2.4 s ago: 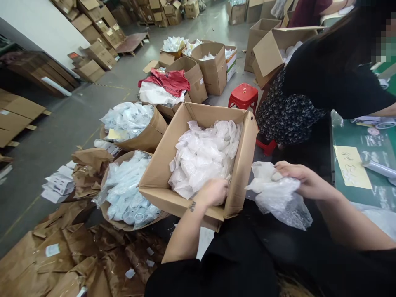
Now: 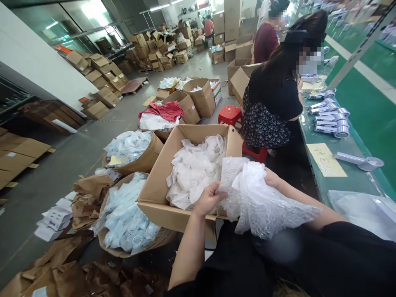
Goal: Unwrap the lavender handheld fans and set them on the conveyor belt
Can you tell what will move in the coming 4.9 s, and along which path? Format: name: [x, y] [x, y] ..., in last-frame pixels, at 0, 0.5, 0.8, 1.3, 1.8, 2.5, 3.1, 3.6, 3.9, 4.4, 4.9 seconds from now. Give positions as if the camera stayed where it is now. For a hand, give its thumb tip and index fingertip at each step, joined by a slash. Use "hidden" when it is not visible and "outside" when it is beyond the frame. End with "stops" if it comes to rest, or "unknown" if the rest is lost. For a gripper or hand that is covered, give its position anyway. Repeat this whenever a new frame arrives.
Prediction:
bunch of bubble wrap bags: [263, 200] [268, 198] [267, 205] [256, 196] [265, 194] [281, 202] [368, 239] outside outside outside outside
left hand: [225, 194]/[225, 185] [202, 168]/[201, 173] [235, 177]/[235, 170] [229, 178]/[231, 176] [196, 168]/[193, 169] [206, 157]/[197, 159] [322, 178]/[324, 185] outside outside outside unknown
right hand: [251, 179]/[244, 173] [264, 178]/[256, 170] [254, 194]/[249, 192] [249, 182]/[245, 180] [266, 178]/[265, 178] [270, 170]/[258, 177] [387, 219]/[386, 213] outside outside outside outside

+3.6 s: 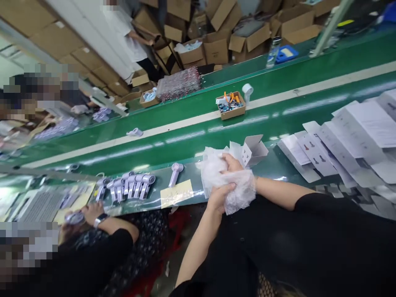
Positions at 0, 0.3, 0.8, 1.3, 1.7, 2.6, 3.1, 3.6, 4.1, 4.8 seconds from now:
bunch of bubble wrap bags: [228, 180] [222, 166] [240, 156] [242, 156] stops
lavender handheld fan: [176, 173] [176, 173] [176, 173] [176, 173] [176, 173] [281, 190] [281, 207] [258, 190] [251, 192] [250, 188]
open white product box: [254, 151] [254, 151] [267, 145] [264, 148] [270, 148] stops
left hand: [231, 185]/[228, 175] [224, 174]/[223, 163] [244, 158]/[242, 157] unknown
right hand: [220, 169]/[220, 158] [222, 153]/[230, 143] [268, 155]/[273, 156] [268, 159]/[269, 157] [272, 157]/[272, 146] [281, 176]/[271, 178] [291, 193]/[281, 187] [253, 181]/[248, 171] [242, 184]/[239, 175] [242, 183]/[237, 179]

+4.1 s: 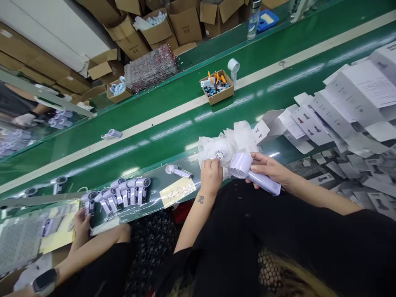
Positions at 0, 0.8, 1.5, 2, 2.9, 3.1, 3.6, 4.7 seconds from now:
lavender handheld fan: [253, 173] [253, 170] [246, 170] [251, 166] [254, 172] [256, 163] [264, 154] [225, 93]
bubble wrap bag: hidden hidden [233, 164] [241, 164] [256, 164] [266, 163] [283, 153] [226, 89]
left hand: [219, 166]/[221, 162] [234, 163]/[234, 165] [229, 163]/[229, 161] unknown
right hand: [253, 168]/[246, 160] [253, 167]/[245, 164] [251, 168]/[246, 163] [259, 160]/[255, 156] [265, 164]/[266, 169] [283, 169]/[287, 179] [309, 141]/[304, 143] [249, 101]/[247, 100]

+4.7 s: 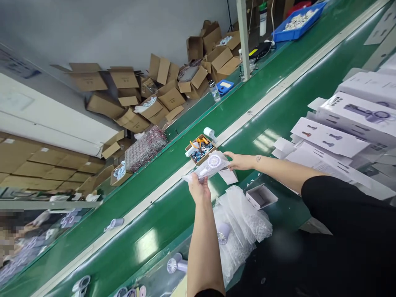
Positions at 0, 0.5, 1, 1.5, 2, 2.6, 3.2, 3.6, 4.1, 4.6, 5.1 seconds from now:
lavender handheld fan: [208, 167] [221, 165] [222, 167] [209, 186] hidden hidden hidden hidden hidden hidden hidden
lavender handheld fan: [177, 265] [177, 265] [177, 265] [181, 265] [304, 235] [278, 264] [276, 274] [281, 258] [303, 294] [290, 269] [265, 243]
open white product box: [228, 174] [232, 174] [222, 166] [242, 147] stops
bubble wrap bag: [205, 168] [221, 164] [222, 167] [208, 185] hidden hidden hidden hidden hidden hidden hidden
bubble wrap bag: hidden hidden hidden hidden hidden hidden [248, 249] [256, 243] outside [298, 284] [266, 251]
left hand: [194, 174]/[193, 175] [224, 163]/[218, 161] [221, 189]/[222, 189] [187, 260]/[192, 264] [289, 257]/[281, 242] [249, 241]/[250, 241] [244, 260]/[247, 262] [258, 261]/[261, 262] [282, 285]/[279, 285] outside/[287, 236] [244, 236]/[240, 231]
right hand: [231, 170]/[229, 168] [234, 180]/[226, 170] [230, 170]/[225, 164] [245, 213]/[242, 209] [299, 236]/[291, 219] [280, 274]/[265, 246] [264, 262]/[267, 253] [271, 245]/[278, 246] outside outside [328, 187]/[337, 187]

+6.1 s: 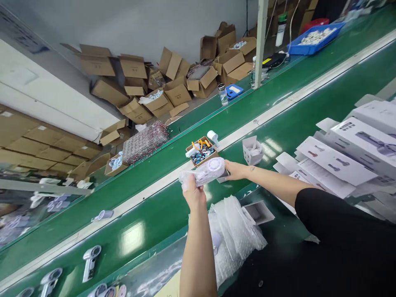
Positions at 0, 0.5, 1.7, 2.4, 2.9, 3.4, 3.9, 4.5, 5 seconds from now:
lavender handheld fan: [205, 172] [222, 163] [223, 163] hidden hidden hidden hidden hidden hidden
lavender handheld fan: hidden hidden hidden [161, 273] [329, 272] [310, 287] [281, 296] outside outside
open white product box: [241, 169] [225, 169] [223, 163] [233, 158] stops
bubble wrap bag: [202, 173] [222, 162] [223, 162] hidden hidden hidden hidden hidden hidden
left hand: [192, 176]/[191, 178] [220, 166]/[220, 164] [168, 248]/[170, 247] [171, 276]/[174, 289] [284, 264]/[280, 272] [268, 248]/[265, 238] [246, 249]/[245, 256] [238, 258]/[238, 258] [231, 264]/[233, 266]

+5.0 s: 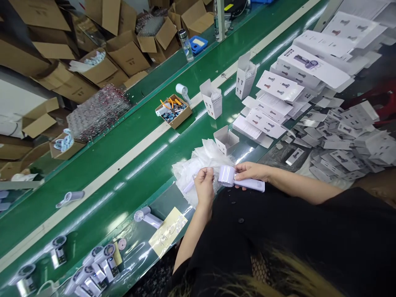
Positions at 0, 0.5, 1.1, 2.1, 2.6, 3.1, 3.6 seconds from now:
lavender handheld fan: [239, 179] [244, 179] [248, 184] [248, 179] [248, 176] [238, 162] [213, 139]
open white product box: hidden hidden hidden hidden [267, 121] [267, 121] [272, 114]
bubble wrap bag: hidden [220, 169] [228, 172] [234, 173] [247, 173] [236, 161] [210, 138]
left hand: [211, 169]/[213, 172] [220, 180]/[222, 175] [222, 182]/[227, 181] [239, 181]/[241, 181] [230, 171]/[229, 169] [234, 156]/[227, 149] [198, 129]/[197, 132]
right hand: [235, 178]/[232, 176] [236, 177]/[230, 166] [238, 179]/[234, 166] unknown

